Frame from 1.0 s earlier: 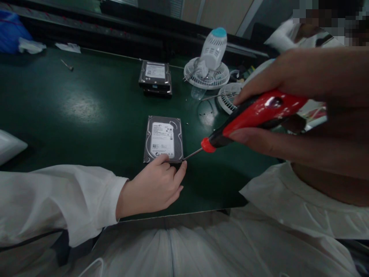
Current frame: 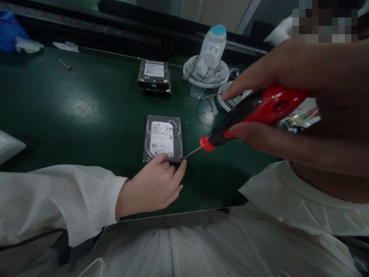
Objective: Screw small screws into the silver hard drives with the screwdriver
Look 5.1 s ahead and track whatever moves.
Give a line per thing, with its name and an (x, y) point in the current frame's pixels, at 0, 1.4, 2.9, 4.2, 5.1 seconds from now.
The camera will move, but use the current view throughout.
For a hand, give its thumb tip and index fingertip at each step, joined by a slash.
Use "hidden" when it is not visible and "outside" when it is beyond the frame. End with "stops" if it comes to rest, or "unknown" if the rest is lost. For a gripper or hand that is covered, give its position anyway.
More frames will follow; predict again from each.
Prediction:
red and black screwdriver: (239, 115) (232, 113) (234, 114) (236, 115) (231, 113)
left hand: (182, 184)/(185, 162) (160, 153)/(168, 155) (154, 150)/(156, 155) stops
right hand: (241, 130)/(230, 103) (244, 124)/(216, 99) (239, 124)/(224, 101) (239, 125)/(225, 103) (240, 127)/(224, 94)

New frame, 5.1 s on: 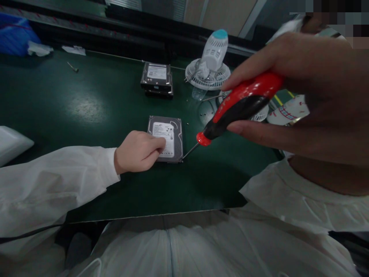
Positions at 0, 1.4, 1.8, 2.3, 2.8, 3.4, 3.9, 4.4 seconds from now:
red and black screwdriver: (231, 112) (235, 115) (240, 119) (237, 113) (237, 115) (231, 112) stops
right hand: (239, 124)/(225, 93) (244, 127)/(226, 106) (240, 132)/(236, 109) (245, 123)/(224, 107) (247, 128)/(227, 108) (248, 122)/(221, 97) (248, 119)/(217, 94) (243, 115)/(224, 95)

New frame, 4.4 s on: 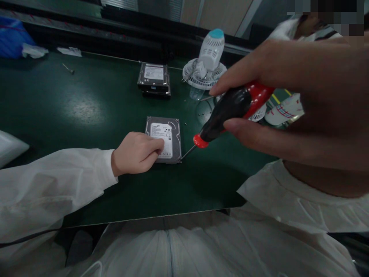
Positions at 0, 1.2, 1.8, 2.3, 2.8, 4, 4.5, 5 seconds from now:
red and black screwdriver: (225, 113) (229, 115) (229, 115) (231, 113) (227, 111) (222, 98) (225, 104) (230, 107)
left hand: (155, 151)/(156, 155) (155, 152)/(156, 156) (155, 151)/(156, 156) (156, 152)/(156, 156) (156, 151)/(156, 156) (156, 150)/(155, 157) (169, 195)/(178, 187) (171, 189)/(182, 170)
right hand: (237, 117)/(219, 97) (226, 125)/(219, 97) (225, 122)/(215, 104) (232, 127)/(213, 92) (226, 119)/(216, 84) (219, 103)/(209, 53) (217, 112)/(251, 57) (218, 119)/(266, 60)

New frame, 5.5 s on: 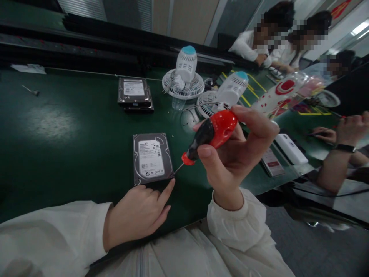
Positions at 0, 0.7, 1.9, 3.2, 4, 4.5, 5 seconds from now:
red and black screwdriver: (202, 139) (200, 138) (200, 140) (194, 142) (195, 141) (197, 139) (199, 138)
right hand: (198, 153)/(235, 110) (200, 152)/(236, 104) (202, 158)/(239, 105) (201, 157)/(219, 109) (198, 155)/(219, 115) (201, 153)/(217, 109) (200, 151)/(214, 107)

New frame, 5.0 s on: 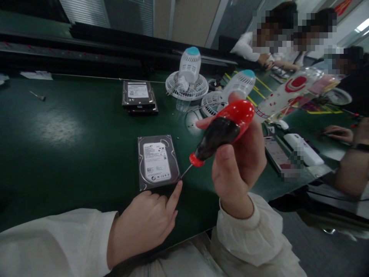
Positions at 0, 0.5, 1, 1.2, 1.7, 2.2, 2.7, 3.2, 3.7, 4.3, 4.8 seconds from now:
right hand: (214, 153)/(231, 103) (213, 154)/(230, 108) (205, 155)/(233, 107) (205, 153)/(245, 109) (206, 154)/(241, 108) (208, 154)/(238, 105) (213, 150)/(234, 108) (214, 149)/(230, 105) (212, 147)/(225, 108) (199, 150)/(245, 110) (196, 150)/(241, 113)

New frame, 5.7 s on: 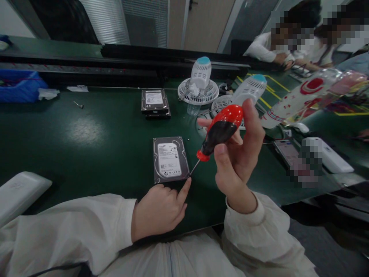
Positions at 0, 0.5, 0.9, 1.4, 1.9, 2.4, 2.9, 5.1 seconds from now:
red and black screwdriver: (214, 136) (211, 137) (216, 137) (217, 136) (219, 137) (222, 139) (222, 138) (224, 144)
right hand: (214, 150)/(247, 109) (206, 150)/(249, 109) (212, 157)/(248, 112) (214, 149)/(252, 110) (214, 147)/(251, 110) (208, 147)/(254, 112) (226, 148)/(250, 107) (210, 158)/(267, 121)

